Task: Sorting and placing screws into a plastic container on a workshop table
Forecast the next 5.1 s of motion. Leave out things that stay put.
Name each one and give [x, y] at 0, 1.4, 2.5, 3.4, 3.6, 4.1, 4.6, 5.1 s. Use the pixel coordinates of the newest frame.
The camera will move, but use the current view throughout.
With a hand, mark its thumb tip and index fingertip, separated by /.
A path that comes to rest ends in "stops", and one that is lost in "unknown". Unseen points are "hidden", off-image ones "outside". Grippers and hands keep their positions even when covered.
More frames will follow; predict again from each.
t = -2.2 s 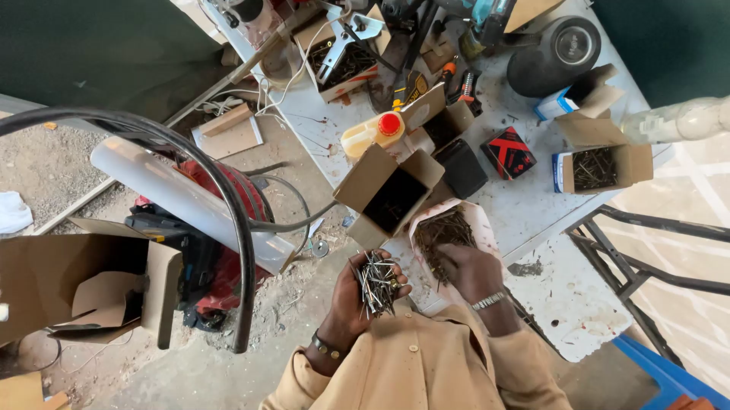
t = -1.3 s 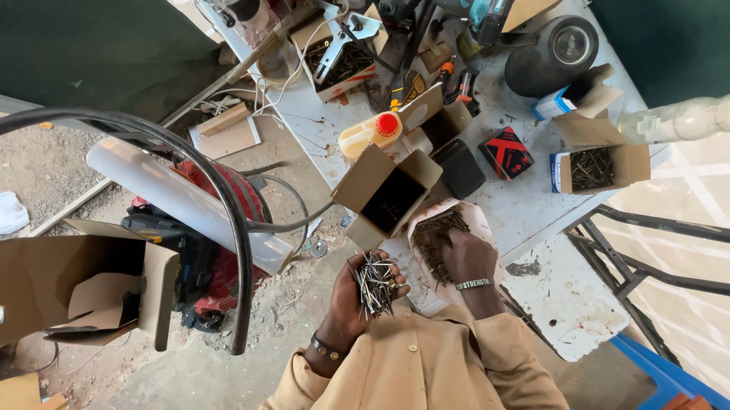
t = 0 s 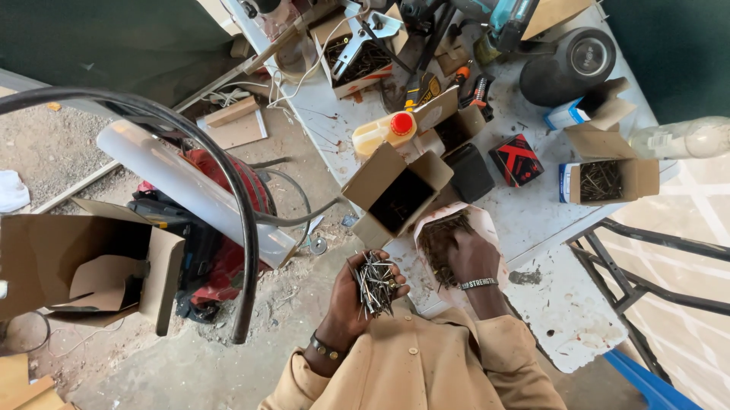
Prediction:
bunch of silver nails: [375, 284] [376, 286] [386, 295] [393, 303] stops
left hand: [364, 253]/[388, 256] [364, 256]/[388, 258] [372, 265]/[396, 266] [375, 276]/[399, 273] stops
right hand: [458, 246]/[458, 247] [455, 251]/[462, 247] [458, 249]/[454, 238] [454, 239]/[453, 243] [449, 239]/[453, 244] [433, 256]/[437, 250] [451, 255]/[455, 247] [444, 255]/[439, 251]

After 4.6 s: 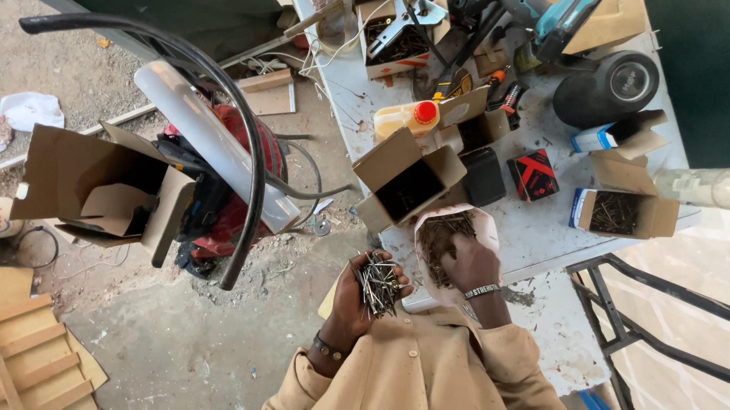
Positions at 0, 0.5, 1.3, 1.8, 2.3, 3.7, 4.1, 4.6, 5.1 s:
right hand: [448, 254]/[454, 248] [441, 255]/[437, 249] [444, 237]/[447, 241] [444, 255]/[448, 260] [446, 258]/[454, 255] [447, 242]/[443, 240] [443, 256]/[446, 252] [432, 247]/[434, 245] [451, 254]/[455, 251]

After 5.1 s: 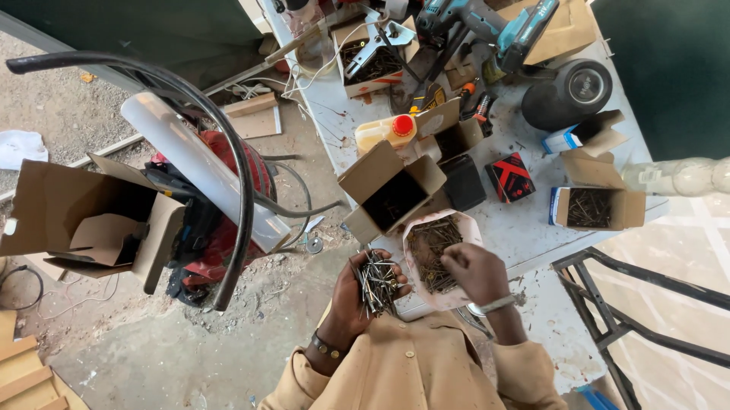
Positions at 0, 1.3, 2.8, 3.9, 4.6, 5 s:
bunch of silver nails: [376, 282] [374, 283] [379, 276] [371, 263] [369, 257] [366, 256]
left hand: [366, 254]/[389, 256] [362, 253]/[386, 256] [371, 247]/[395, 252] [367, 234]/[390, 239] [365, 227]/[388, 233] [362, 227]/[384, 233]
right hand: [440, 257]/[444, 254] [434, 251]/[436, 250] [492, 269]/[477, 262] [449, 245]/[455, 241] [461, 257]/[450, 268] [429, 267]/[434, 271]

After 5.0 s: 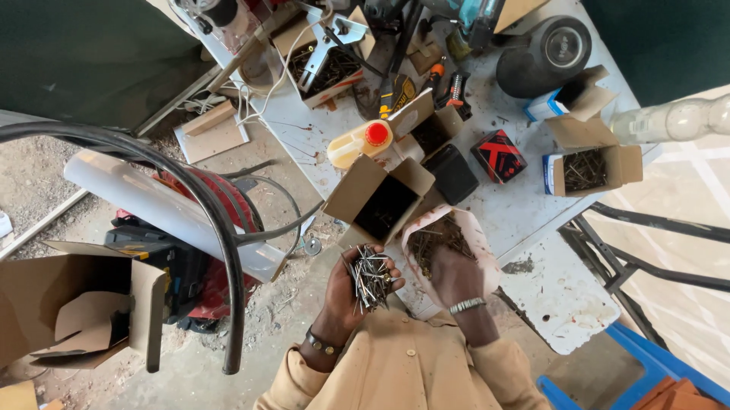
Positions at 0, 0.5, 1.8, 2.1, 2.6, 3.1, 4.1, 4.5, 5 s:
bunch of silver nails: [370, 278] [366, 277] [368, 278] [365, 277] [369, 281] [364, 283] [380, 313] [381, 323] [377, 319]
small bunch of dark screws: hidden hidden hidden hidden hidden hidden [526, 293] [482, 175] hidden
left hand: [359, 248]/[383, 248] [355, 246]/[379, 247] [357, 248]/[381, 249] [354, 247]/[378, 249] [358, 250]/[382, 252] [351, 253]/[375, 254] [369, 282]/[387, 285] [364, 293]/[384, 294] [360, 292]/[379, 290]
right hand: [435, 268]/[440, 269] [426, 272]/[424, 269] [443, 239]/[449, 220] [463, 253]/[455, 252] [458, 239]/[456, 238] [441, 258]/[440, 254] [540, 281]/[530, 279] [515, 151]/[485, 156] [505, 260]/[541, 240]

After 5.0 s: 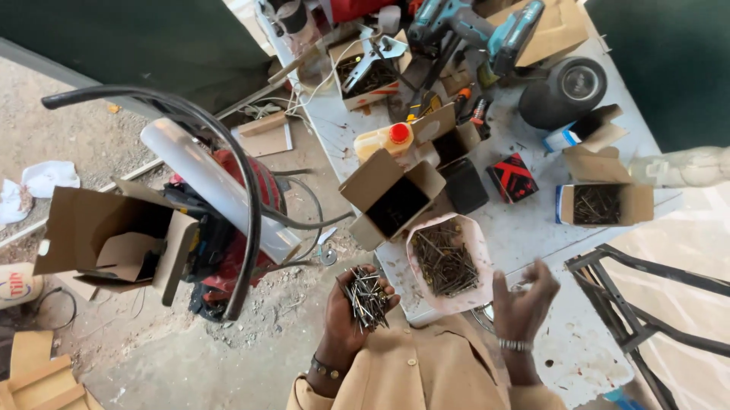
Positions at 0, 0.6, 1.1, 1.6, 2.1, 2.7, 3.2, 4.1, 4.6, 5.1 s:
bunch of silver nails: [366, 298] [379, 300] [381, 294] [380, 286] stops
pinkish-white plastic container of rusty nails: [448, 261] [457, 269] stops
left hand: [356, 270]/[373, 272] [373, 270]/[388, 273] [374, 266]/[390, 269] [374, 258]/[389, 262] stops
right hand: [498, 271]/[537, 259] [499, 240]/[492, 234] [447, 264]/[479, 231] [448, 286]/[448, 278] [459, 274]/[470, 260] [470, 263]/[472, 259] [467, 260]/[464, 253] [472, 255]/[470, 250] [458, 257]/[465, 255] [471, 254]/[468, 250]

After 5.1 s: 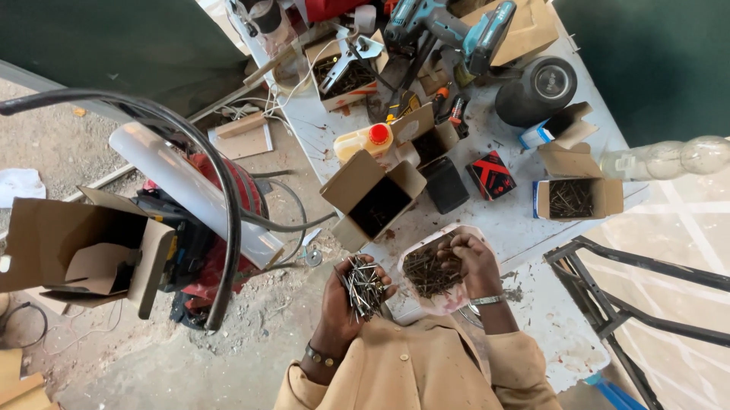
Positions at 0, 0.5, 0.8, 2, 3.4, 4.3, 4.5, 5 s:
bunch of silver nails: [364, 288] [364, 287] [362, 289] [365, 288] [362, 290] [367, 287] [361, 283] [365, 272]
left hand: [354, 260]/[371, 262] [353, 260]/[371, 263] [352, 260]/[369, 262] [356, 260]/[373, 263] [351, 262]/[368, 264] [358, 258]/[374, 262] [353, 255]/[369, 259] [361, 244]/[377, 249]
right hand: [455, 250]/[452, 246] [440, 260]/[447, 263] [443, 263]/[447, 263] [441, 271]/[438, 274] [438, 256]/[449, 262] [456, 254]/[450, 251] [447, 246]/[437, 251] [464, 244]/[467, 239]

